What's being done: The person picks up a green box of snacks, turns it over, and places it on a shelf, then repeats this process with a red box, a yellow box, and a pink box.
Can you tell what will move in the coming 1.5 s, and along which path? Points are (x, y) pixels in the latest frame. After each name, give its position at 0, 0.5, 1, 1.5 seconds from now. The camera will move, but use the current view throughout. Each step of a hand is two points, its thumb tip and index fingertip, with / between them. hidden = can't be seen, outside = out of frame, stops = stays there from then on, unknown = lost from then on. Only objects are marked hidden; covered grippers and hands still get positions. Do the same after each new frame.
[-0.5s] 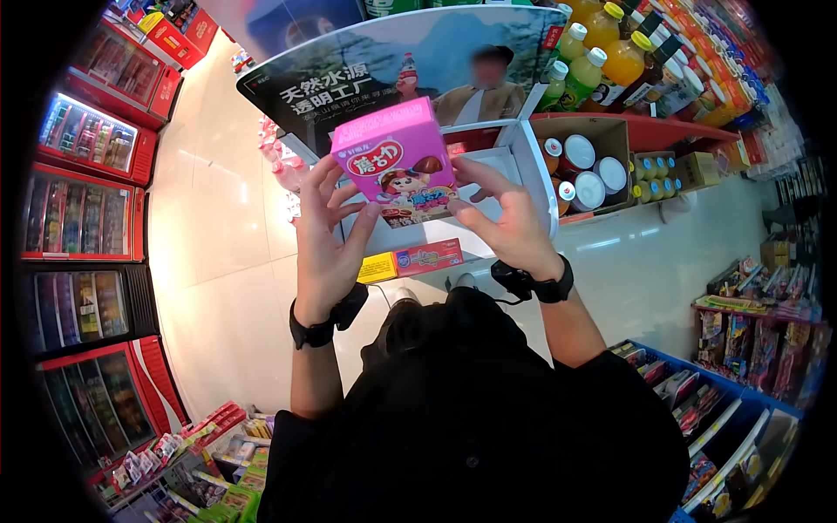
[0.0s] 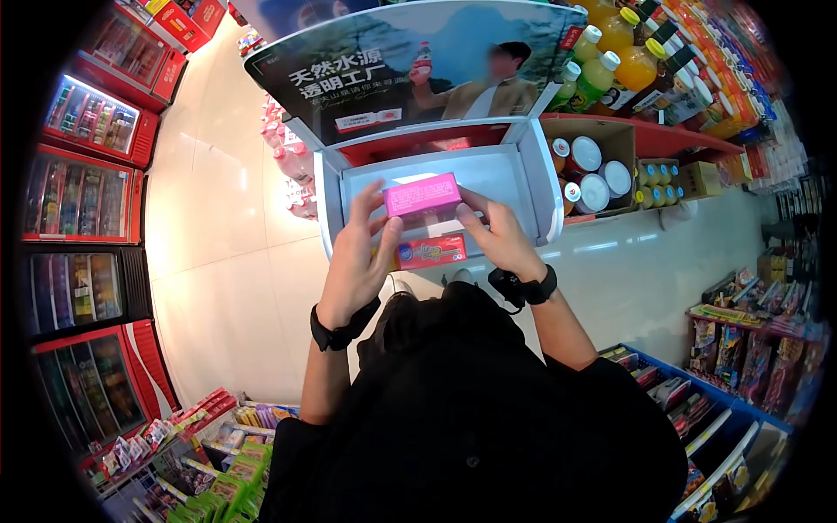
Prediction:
pink snack box: (422, 200) (430, 226) stops
left hand: (396, 219)/(379, 189) (398, 237)/(392, 219) (401, 235)/(391, 223) (400, 230)/(398, 220)
right hand: (455, 210)/(451, 189) (468, 221)/(452, 219) (479, 214)/(451, 220) (482, 212)/(455, 216)

